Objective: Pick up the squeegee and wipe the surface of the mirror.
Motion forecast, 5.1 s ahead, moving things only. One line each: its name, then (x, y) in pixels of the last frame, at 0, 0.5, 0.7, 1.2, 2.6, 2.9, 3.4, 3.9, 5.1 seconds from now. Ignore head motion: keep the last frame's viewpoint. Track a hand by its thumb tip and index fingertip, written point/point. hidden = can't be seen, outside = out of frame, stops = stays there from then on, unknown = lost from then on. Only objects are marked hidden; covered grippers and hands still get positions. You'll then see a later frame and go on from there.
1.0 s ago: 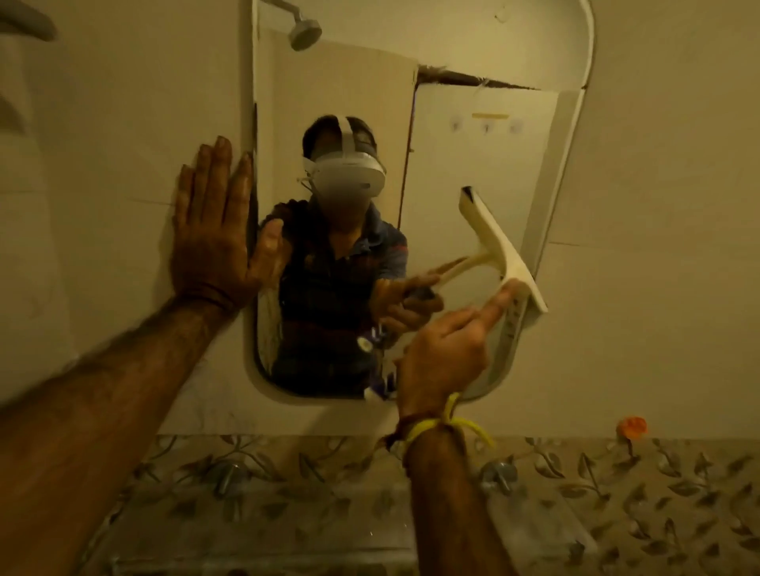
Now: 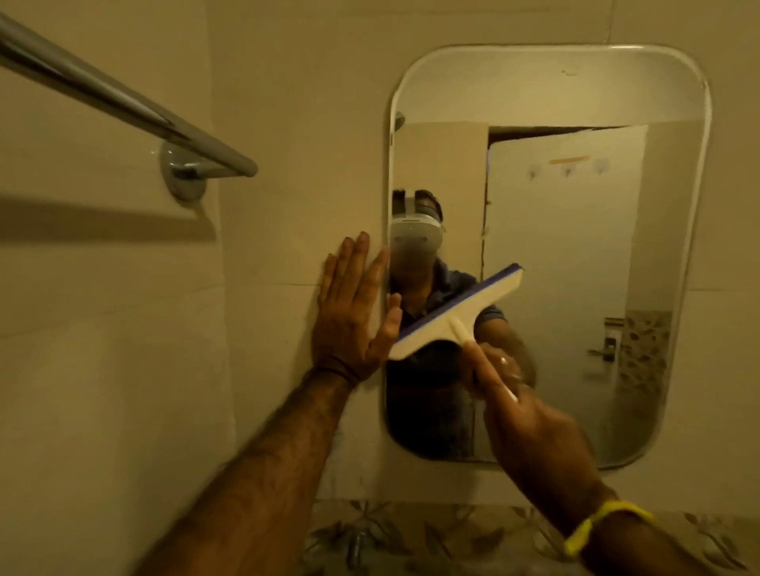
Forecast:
white and blue squeegee: (460, 328) (478, 354) (455, 310) (486, 355) (670, 378) (603, 400) (514, 364) (444, 383) (509, 367)
left hand: (393, 296)/(377, 245) (403, 296)/(380, 246) (395, 302)/(375, 250) (404, 310)/(385, 259) (426, 327)/(389, 266) (419, 324)/(391, 265) (405, 345)/(380, 291) (381, 333)/(349, 295) (402, 359)/(365, 317)
right hand: (488, 398)/(475, 341) (534, 420)/(506, 356) (494, 370)/(475, 316) (534, 417)/(512, 363) (638, 413)/(684, 390) (573, 436)/(615, 401) (505, 439)/(531, 371) (517, 440)/(465, 387) (549, 439)/(529, 380)

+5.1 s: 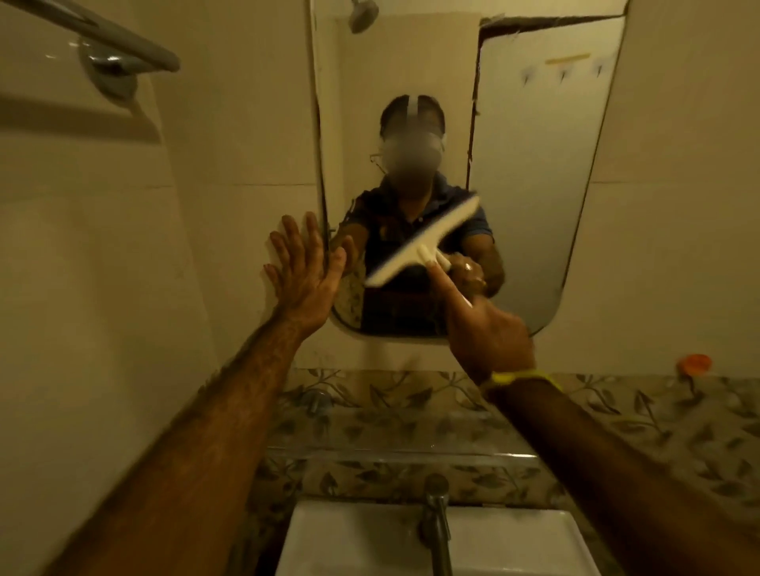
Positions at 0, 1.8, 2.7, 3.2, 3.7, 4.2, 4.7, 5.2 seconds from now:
white and blue squeegee: (426, 254) (492, 339) (374, 314) (305, 299) (347, 234) (386, 352) (421, 359) (691, 533)
left hand: (341, 252)/(309, 217) (314, 295)/(314, 237) (296, 232)/(292, 182) (282, 217)/(274, 172) (282, 208)/(267, 166) (323, 307)/(312, 268) (350, 333)/(333, 287) outside/(549, 528)
right hand: (456, 312)/(440, 263) (475, 352)/(505, 337) unknown

